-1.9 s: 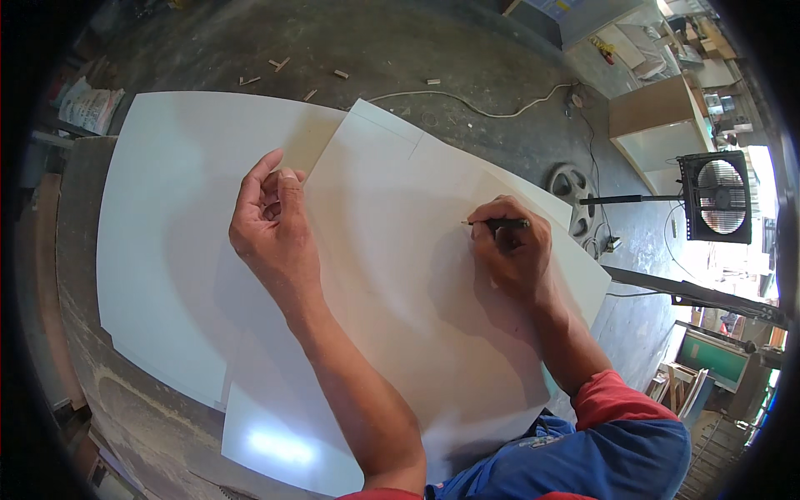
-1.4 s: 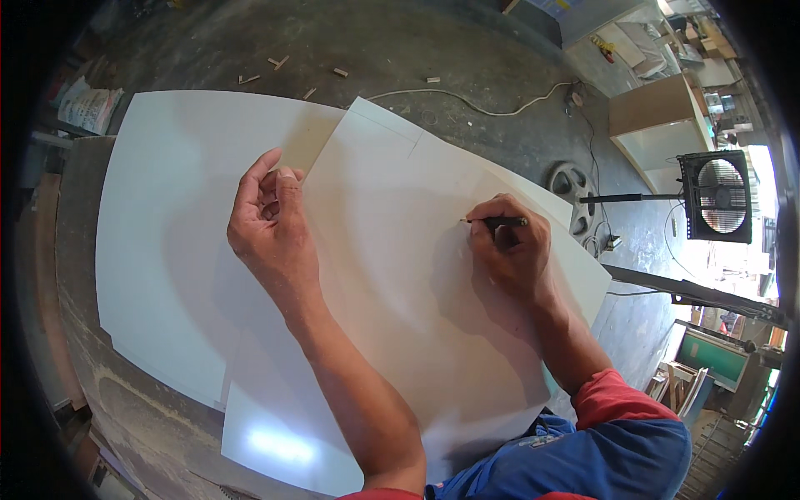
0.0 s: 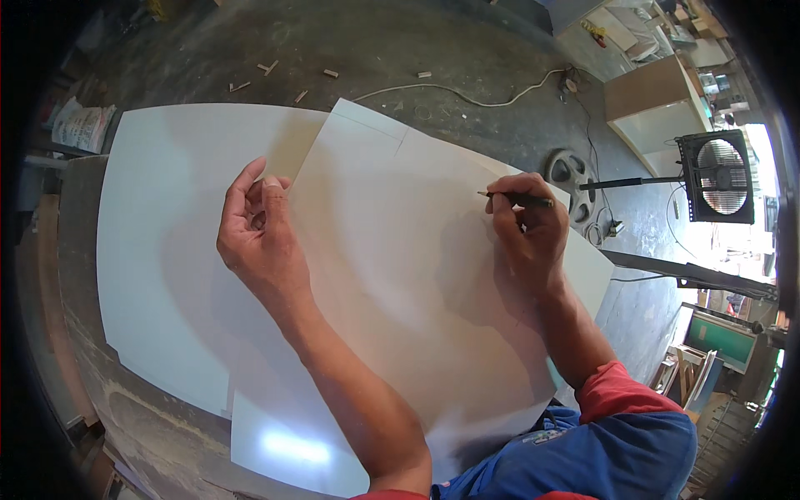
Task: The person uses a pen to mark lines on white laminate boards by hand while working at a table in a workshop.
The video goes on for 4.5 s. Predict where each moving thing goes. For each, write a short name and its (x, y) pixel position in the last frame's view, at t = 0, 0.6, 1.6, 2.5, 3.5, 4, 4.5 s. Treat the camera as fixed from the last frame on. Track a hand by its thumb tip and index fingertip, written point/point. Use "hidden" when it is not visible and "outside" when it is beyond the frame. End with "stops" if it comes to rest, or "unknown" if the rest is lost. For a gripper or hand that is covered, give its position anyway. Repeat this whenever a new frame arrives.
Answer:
black pen: (518, 199) (496, 205) (496, 205) (500, 202) (502, 198) (505, 195) (530, 186)
right hand: (493, 200)/(491, 191) (477, 211)/(476, 200) (477, 210)/(475, 201) (480, 205)/(477, 196) (483, 197)/(481, 190) (485, 196)/(483, 190) (509, 182)/(510, 178)

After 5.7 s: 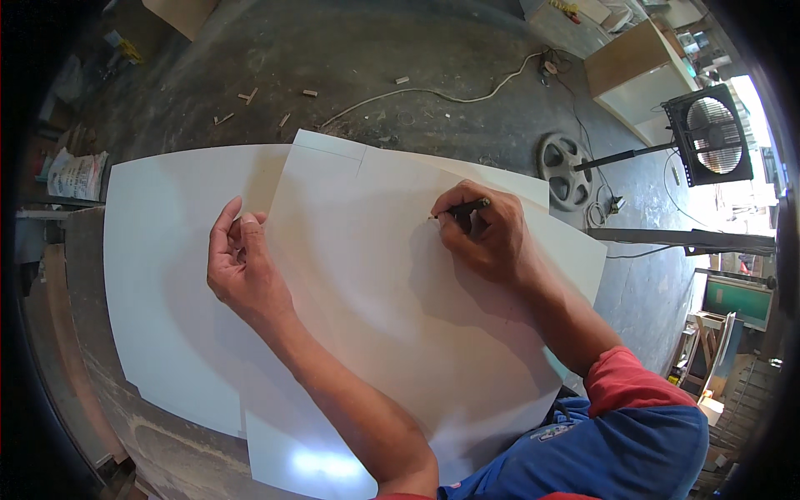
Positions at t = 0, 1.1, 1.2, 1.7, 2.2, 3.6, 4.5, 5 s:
black pen: (461, 210) (463, 207) (463, 208) (499, 184) (491, 186) (487, 202) (454, 224) (492, 199)
right hand: (449, 216)/(446, 205) (450, 215)/(445, 207) (449, 215)/(445, 207) (480, 184)/(477, 181) (469, 187)/(468, 185) (471, 201)/(465, 204) (445, 226)/(435, 220) (478, 199)/(473, 199)

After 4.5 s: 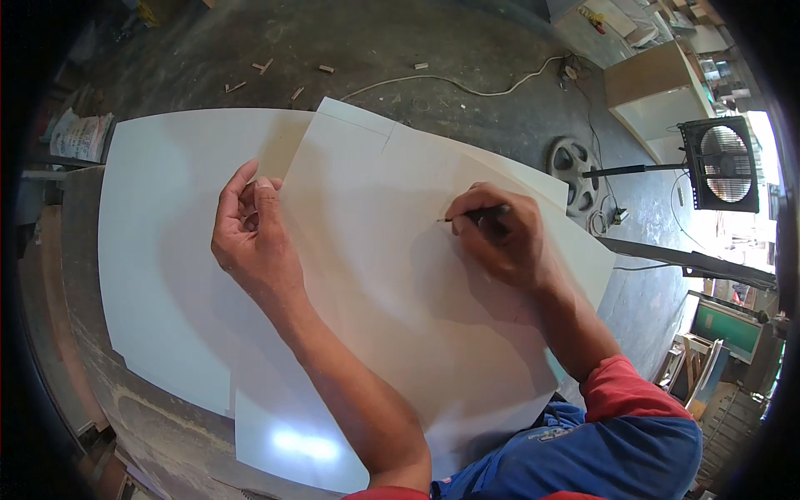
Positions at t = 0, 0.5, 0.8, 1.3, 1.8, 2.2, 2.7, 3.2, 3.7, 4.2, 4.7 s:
black pen: (476, 214) (518, 193) (518, 203) (502, 233) (507, 231) (519, 207) (516, 206) (514, 206) (514, 206) (514, 175) (517, 179)
right hand: (466, 214)/(458, 208) (503, 192)/(498, 191) (502, 202)/(496, 202) (493, 244)/(490, 241) (496, 242)/(494, 238) (507, 209)/(502, 207) (502, 208)/(501, 207) (502, 208)/(499, 207) (501, 207)/(498, 206) (501, 173)/(496, 165) (503, 175)/(499, 170)

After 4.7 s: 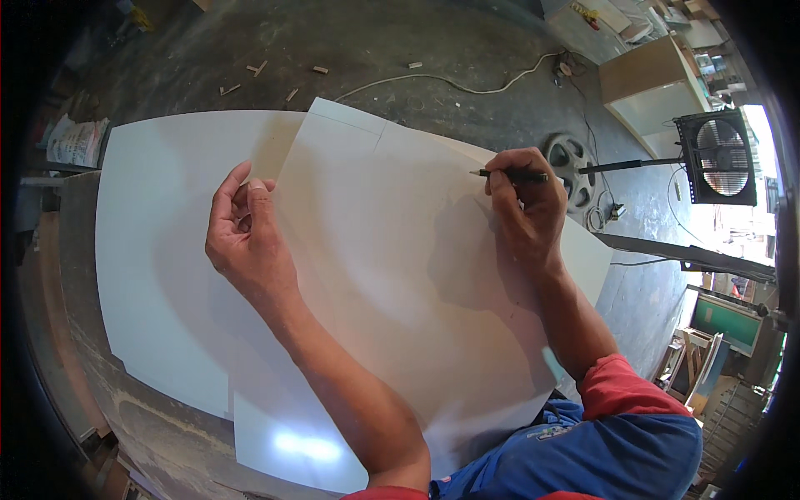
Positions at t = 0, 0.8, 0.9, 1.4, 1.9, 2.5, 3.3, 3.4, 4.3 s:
black pen: (511, 175) (509, 174) (512, 172) (516, 166) (520, 166) (491, 183) (510, 189) (509, 189) (495, 184)
right hand: (497, 172)/(492, 166) (496, 170)/(492, 165) (499, 167)/(496, 158) (500, 163)/(500, 152) (505, 162)/(504, 154) (475, 184)/(474, 174) (496, 185)/(496, 185) (495, 184)/(495, 184) (481, 185)/(477, 179)

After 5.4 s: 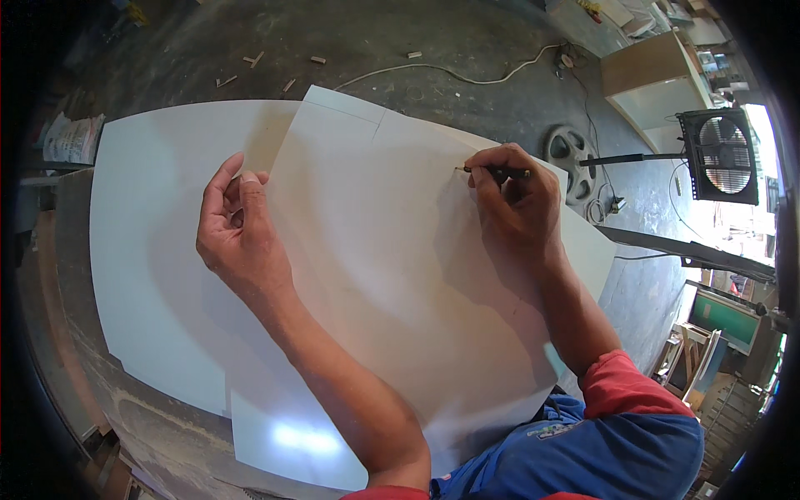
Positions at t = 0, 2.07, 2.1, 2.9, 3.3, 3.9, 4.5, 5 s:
black pen: (495, 171) (501, 166) (501, 167) (511, 170) stops
right hand: (483, 171)/(476, 168) (485, 166)/(483, 160) (486, 166)/(483, 160) (495, 166)/(492, 165) stops

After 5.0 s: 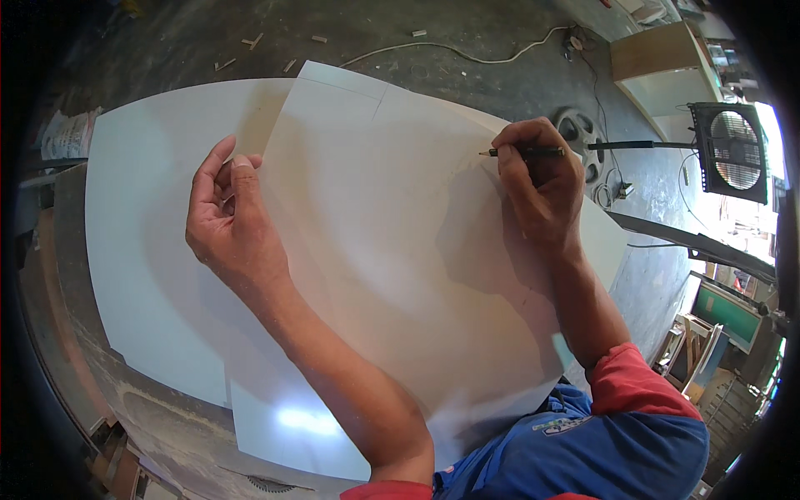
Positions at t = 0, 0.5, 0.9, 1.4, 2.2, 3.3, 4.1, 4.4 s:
black pen: (522, 152) (523, 152) (524, 152) (524, 152) (525, 152) (552, 137) (309, 279) (270, 240)
left hand: (241, 153)/(234, 138) (242, 153)/(236, 138) (241, 154)/(235, 138) (241, 153)/(235, 138) (240, 155)/(235, 136) (236, 156)/(233, 139) (166, 215)/(168, 199) (167, 213)/(166, 199)
right hand: (504, 148)/(501, 144) (507, 152)/(501, 146) (508, 149)/(502, 145) (507, 149)/(502, 145) (508, 147)/(500, 142) (556, 123)/(544, 120) (267, 251)/(260, 234) (253, 241)/(257, 224)

